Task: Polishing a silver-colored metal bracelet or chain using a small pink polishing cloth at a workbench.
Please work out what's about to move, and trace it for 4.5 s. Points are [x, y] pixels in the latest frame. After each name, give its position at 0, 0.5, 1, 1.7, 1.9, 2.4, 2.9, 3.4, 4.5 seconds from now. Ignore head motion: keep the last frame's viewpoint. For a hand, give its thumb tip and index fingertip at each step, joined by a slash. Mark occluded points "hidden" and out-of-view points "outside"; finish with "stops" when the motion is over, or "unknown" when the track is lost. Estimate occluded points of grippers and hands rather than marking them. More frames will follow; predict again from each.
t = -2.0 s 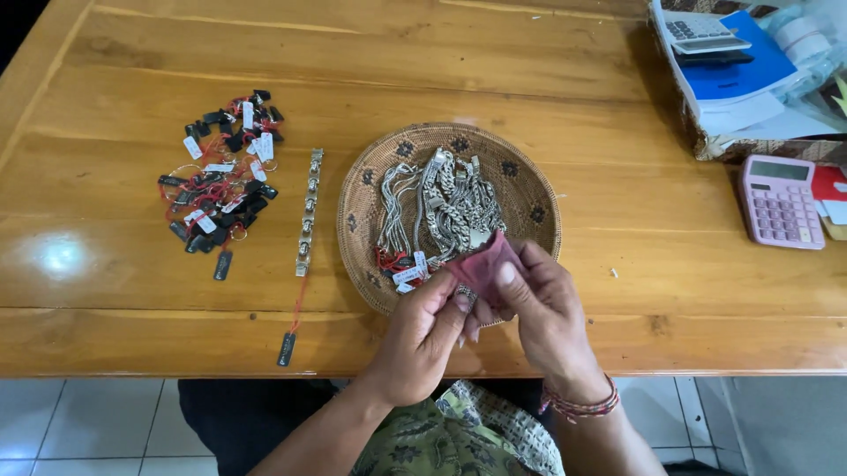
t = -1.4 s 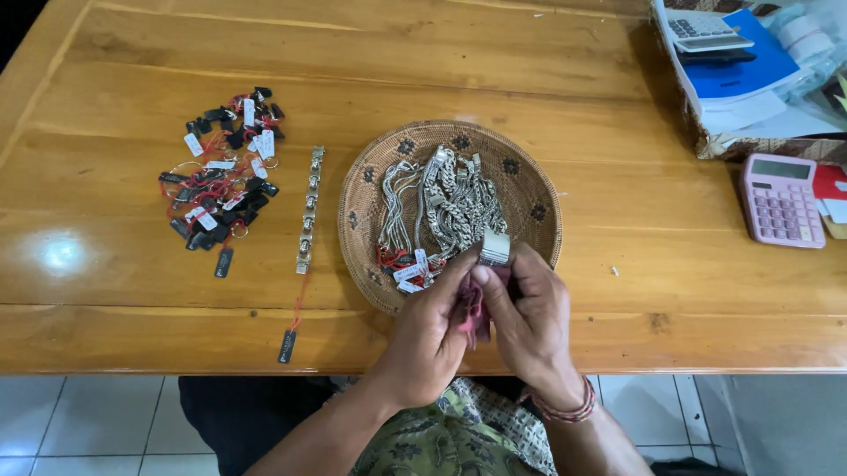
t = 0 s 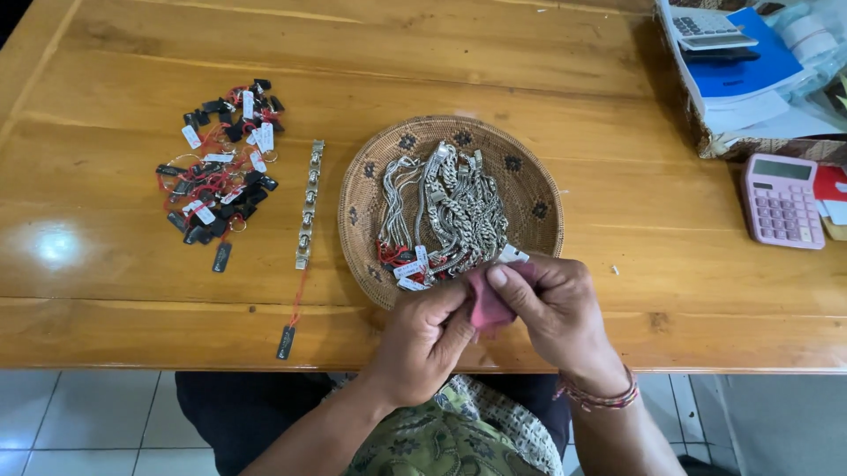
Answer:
pink polishing cloth: [492, 299] [478, 307] [484, 304] [489, 295] [473, 291] [489, 275] [465, 298] [482, 278] [484, 256]
wide silver mesh bracelet: [511, 257] [495, 263] [490, 249] [495, 250] [490, 246] [481, 305] [492, 255] [472, 301] [473, 302]
left hand: [484, 311]/[492, 301] [472, 303]/[480, 276] [479, 308]/[488, 250] [485, 326]/[501, 288] [482, 318]/[492, 258] [492, 324]/[510, 316] [483, 318]/[495, 270] [479, 318]/[500, 305] [481, 318]/[495, 291]
right hand: [492, 275]/[486, 299] [480, 288]/[466, 273] [497, 262]/[500, 293] [510, 264]/[505, 297] [491, 269]/[496, 290] [504, 259]/[491, 293] [488, 282]/[482, 287] [499, 266]/[493, 298] [492, 259]/[480, 259]

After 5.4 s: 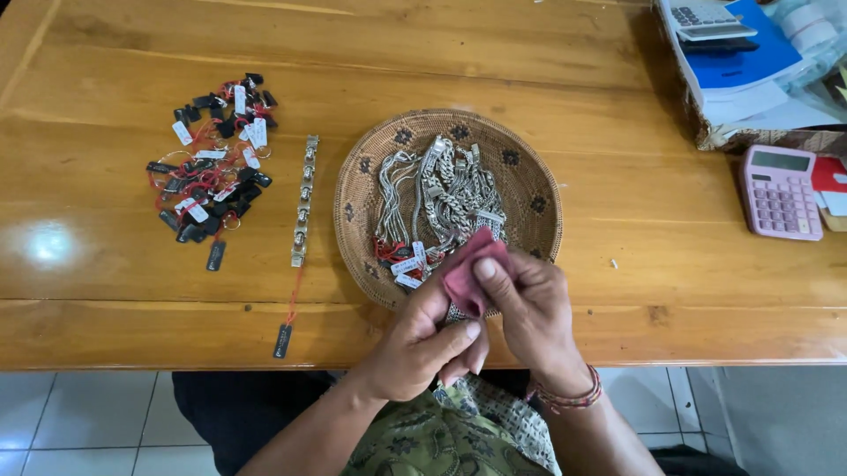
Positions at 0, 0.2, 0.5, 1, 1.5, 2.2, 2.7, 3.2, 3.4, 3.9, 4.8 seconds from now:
pink polishing cloth: [470, 271] [465, 287] [467, 287] [475, 266] [459, 291] [460, 293] [459, 284] [461, 279] [469, 267] [473, 251] [459, 294]
wide silver mesh bracelet: [459, 309] [486, 249] [490, 247] [458, 311] [486, 255] [487, 247] [477, 233] [462, 237] [455, 227] [443, 219] [441, 249]
left hand: [480, 325]/[491, 254] [480, 336]/[487, 255] [476, 350]/[493, 265] [473, 341]/[499, 271] [462, 320]/[488, 303] [472, 330]/[482, 269] [474, 334]/[496, 269] [453, 222]/[490, 242] [464, 217]/[481, 222] [452, 207]/[477, 232] [428, 198]/[467, 190]
right hand: [484, 267]/[480, 283] [473, 286]/[477, 294] [475, 287]/[503, 304] [476, 273]/[510, 292] [465, 300]/[504, 311] [462, 285]/[503, 290] [468, 266]/[476, 294] [457, 272]/[442, 290] [470, 256]/[457, 277] [469, 255]/[461, 278] [442, 291]/[436, 289]

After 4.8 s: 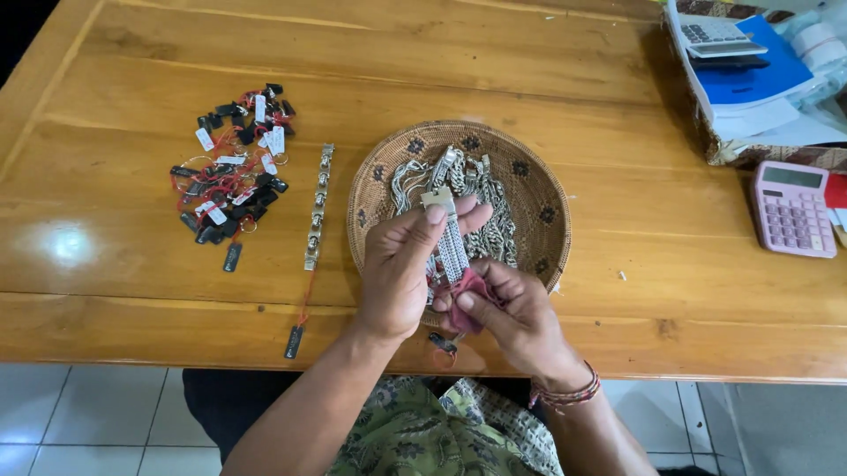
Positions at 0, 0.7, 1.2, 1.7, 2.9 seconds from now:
pink polishing cloth: [468, 299] [466, 275] [470, 249] [457, 272] [466, 273]
wide silver mesh bracelet: [451, 254] [461, 227] [450, 219] [445, 224] [437, 226]
left hand: [440, 204]/[478, 197] [445, 156]/[475, 163] [425, 161]/[456, 158] [416, 158]/[444, 148] [407, 158]/[427, 151]
right hand: [451, 296]/[446, 293] [450, 262]/[444, 261] [471, 237]/[452, 265] [442, 268]/[438, 277] [469, 263]/[455, 286]

